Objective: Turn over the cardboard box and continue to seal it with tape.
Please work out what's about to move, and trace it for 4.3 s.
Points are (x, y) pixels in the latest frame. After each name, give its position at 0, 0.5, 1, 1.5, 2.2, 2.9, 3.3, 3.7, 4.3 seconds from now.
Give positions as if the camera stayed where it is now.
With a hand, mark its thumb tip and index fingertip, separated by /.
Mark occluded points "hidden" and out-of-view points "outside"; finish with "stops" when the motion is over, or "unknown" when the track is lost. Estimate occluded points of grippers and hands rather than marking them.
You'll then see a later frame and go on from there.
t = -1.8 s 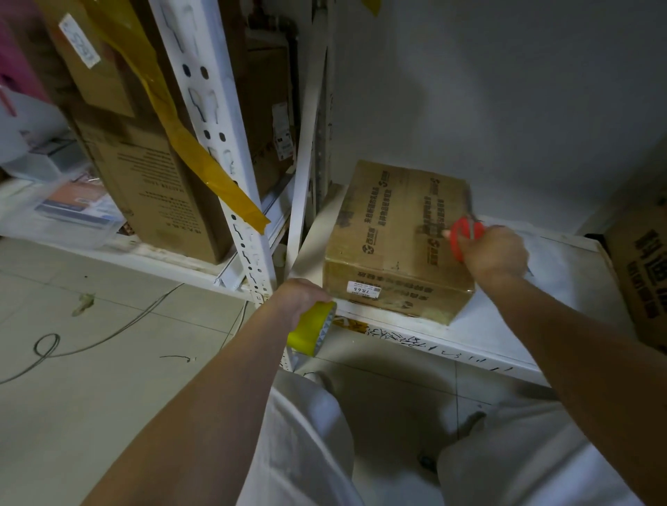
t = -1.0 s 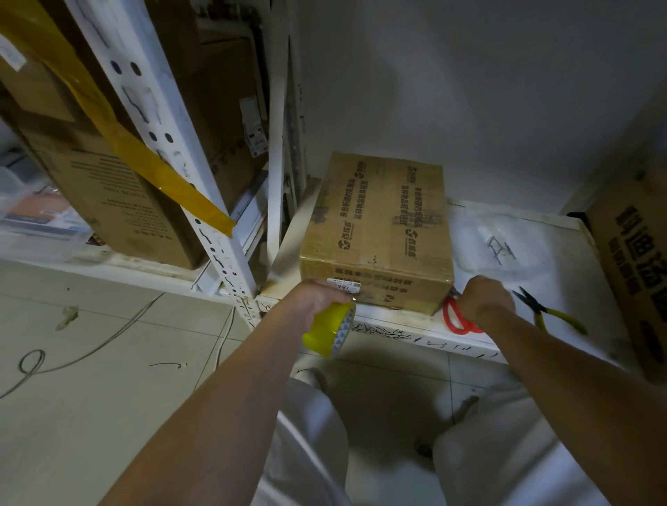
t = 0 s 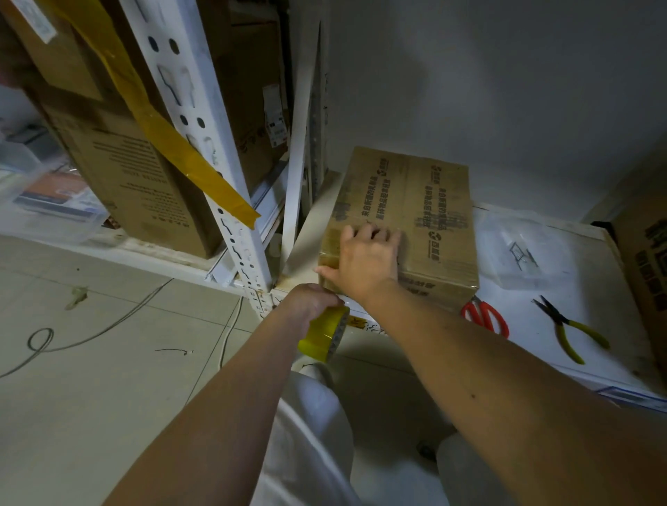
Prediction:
yellow tape roll: (324, 332) (350, 332) (376, 337) (389, 349) (415, 336) (408, 329) stops
left hand: (346, 301)/(341, 297) (379, 306)/(371, 297) (408, 311)/(396, 299) (420, 322)/(413, 316) (436, 318)/(431, 284) (438, 296)/(420, 284) (439, 296)/(414, 285) (438, 300)/(424, 286) (435, 321)/(425, 310)
right hand: (321, 269)/(358, 239) (416, 262)/(420, 230) (453, 299)/(449, 279) (432, 290)/(446, 282) (432, 299)/(438, 307) (449, 259)/(454, 270) (438, 263)/(443, 265) (427, 259)/(463, 259) (428, 271)/(435, 275)

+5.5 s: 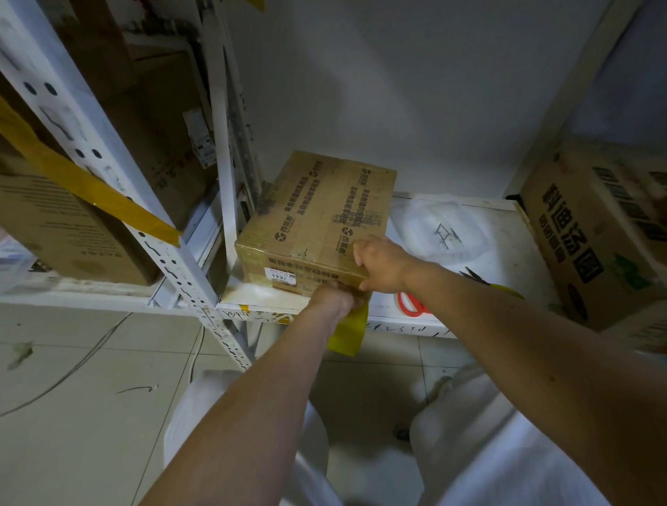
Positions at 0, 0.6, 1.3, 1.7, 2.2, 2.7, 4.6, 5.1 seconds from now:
yellow tape roll: (350, 326) (346, 328) (345, 328) (340, 328) (340, 329) (338, 329) (329, 339) (326, 313)
red-handled scissors: (411, 303) (408, 285) (435, 310) (426, 309) (398, 305) (397, 306) (412, 296) (412, 296)
left hand: (365, 303)/(358, 295) (361, 304)/(356, 297) (362, 304)/(356, 299) (359, 303)/(355, 298) (358, 304)/(355, 298) (357, 305)/(354, 299) (350, 315)/(345, 309) unknown
right hand: (359, 285)/(357, 257) (409, 291)/(424, 292) (424, 319)/(435, 323) (407, 318)/(416, 325) (380, 314)/(392, 320) (377, 316)/(392, 320) (338, 283)/(361, 259) (371, 242)/(366, 244)

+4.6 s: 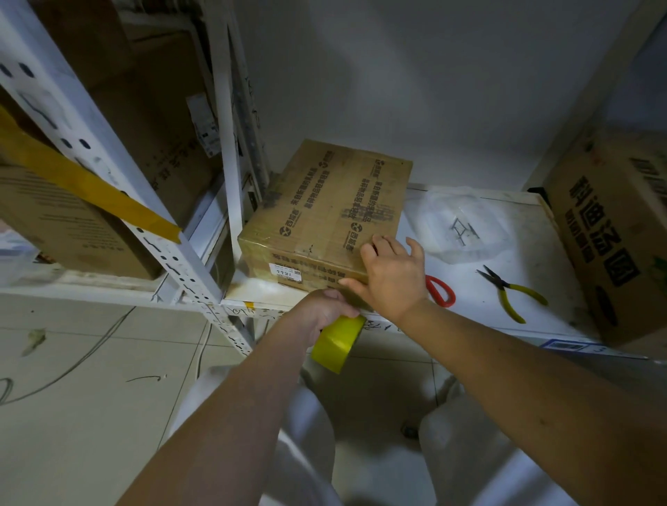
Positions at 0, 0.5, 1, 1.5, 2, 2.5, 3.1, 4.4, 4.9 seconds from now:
small printed cardboard box: (327, 217) (327, 217) (327, 217) (321, 215) (329, 200) (356, 228) (364, 244) (337, 220) (332, 217)
yellow tape roll: (337, 342) (333, 314) (330, 286) (320, 284) (266, 273) (217, 276) (224, 253) (279, 237) (274, 238)
red-handled scissors: (438, 289) (438, 289) (438, 289) (438, 289) (438, 289) (438, 289) (438, 289) (438, 289) (413, 302)
right hand: (347, 283)/(371, 257) (383, 239)/(378, 242) (416, 168)/(422, 157) (398, 165)/(396, 165) (414, 125)/(419, 124) (447, 240)/(440, 209) (450, 258)/(454, 259) (412, 255)/(399, 234) (398, 320)/(405, 295)

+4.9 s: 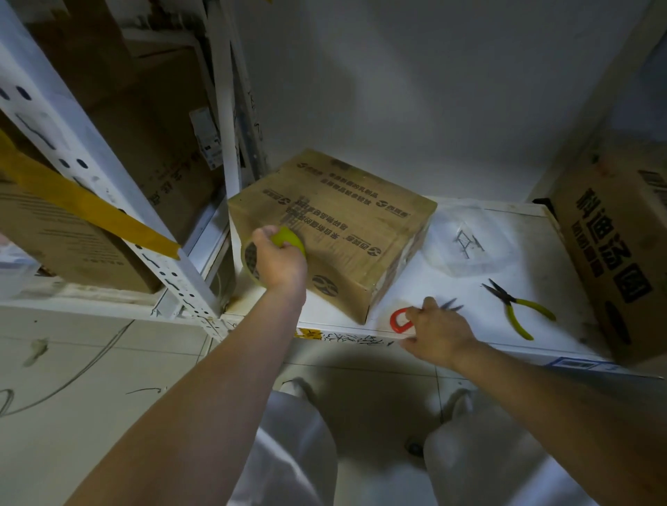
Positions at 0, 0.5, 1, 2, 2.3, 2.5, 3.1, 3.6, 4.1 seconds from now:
yellow tape roll: (275, 252) (278, 263) (286, 262) (324, 244) (342, 273) (353, 286) (344, 357) (337, 335) (338, 334)
red-handled scissors: (417, 317) (442, 314) (442, 314) (442, 314) (442, 314) (442, 314) (442, 314) (442, 314) hidden
left hand: (281, 244)/(277, 227) (287, 250)/(281, 235) (280, 253)/(270, 242) (313, 217)/(319, 208) (330, 239)/(336, 231) (373, 265)/(314, 229) (334, 318)/(327, 329) (327, 296)/(322, 308) (324, 299)/(321, 308)
right hand: (402, 336)/(408, 309) (438, 247)/(442, 233) (417, 217)/(422, 208) (317, 217)/(314, 196) (328, 235)/(337, 234) (335, 234)/(346, 235) (325, 283)/(334, 287) (301, 264)/(306, 264) (294, 272)/(325, 238)

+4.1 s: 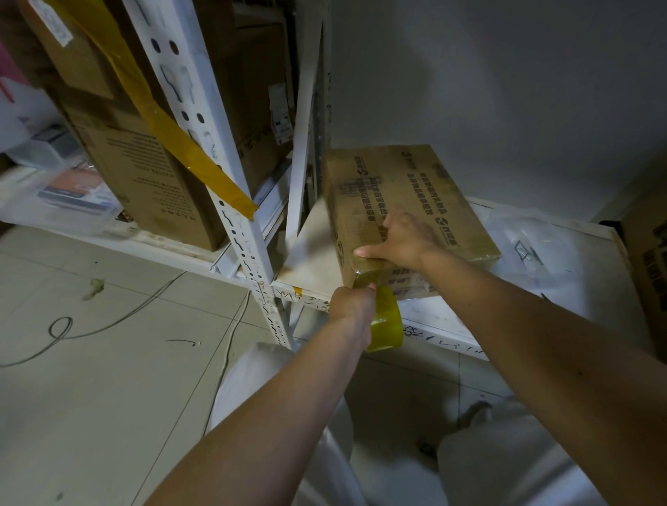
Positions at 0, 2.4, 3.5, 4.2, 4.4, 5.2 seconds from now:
yellow tape roll: (384, 318) (361, 325) (358, 327) (358, 326) (353, 327) (333, 329)
red-handled scissors: hidden (487, 317) (439, 298) (413, 295) (415, 296) (487, 319)
left hand: (376, 282)/(369, 291) (364, 290)/(360, 288) (369, 301)/(368, 297) (369, 300)/(365, 296) (365, 298)/(363, 294) (344, 288)/(347, 291)
right hand: (352, 251)/(384, 224) (472, 311)/(503, 317) (426, 314)/(430, 309) (397, 310)/(414, 301) (399, 314)/(421, 302) (486, 323)/(499, 322)

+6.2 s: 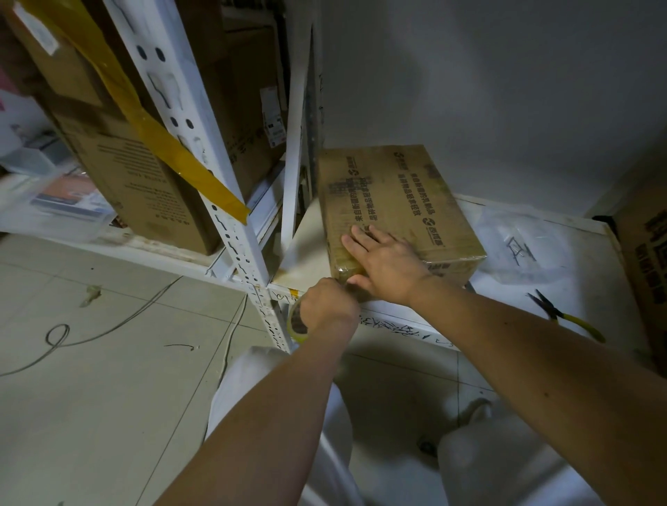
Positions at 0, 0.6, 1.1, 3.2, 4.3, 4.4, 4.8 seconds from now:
small printed cardboard box: (396, 217) (396, 217) (396, 217) (366, 227) stops
yellow tape roll: (304, 320) (344, 333) (320, 352) (366, 320) (401, 321) (396, 321) (376, 319)
left hand: (341, 284)/(330, 290) (345, 289)/(340, 297) (350, 326)/(345, 331) (354, 294)/(365, 290) (413, 321)/(410, 311) (411, 319)/(402, 310) (403, 289)/(389, 280)
right hand: (347, 275)/(344, 230) (350, 278)/(342, 230) (339, 279)/(344, 235) (438, 289)/(410, 271) (406, 272)/(413, 278) (408, 273)/(414, 281) (414, 246)/(418, 258)

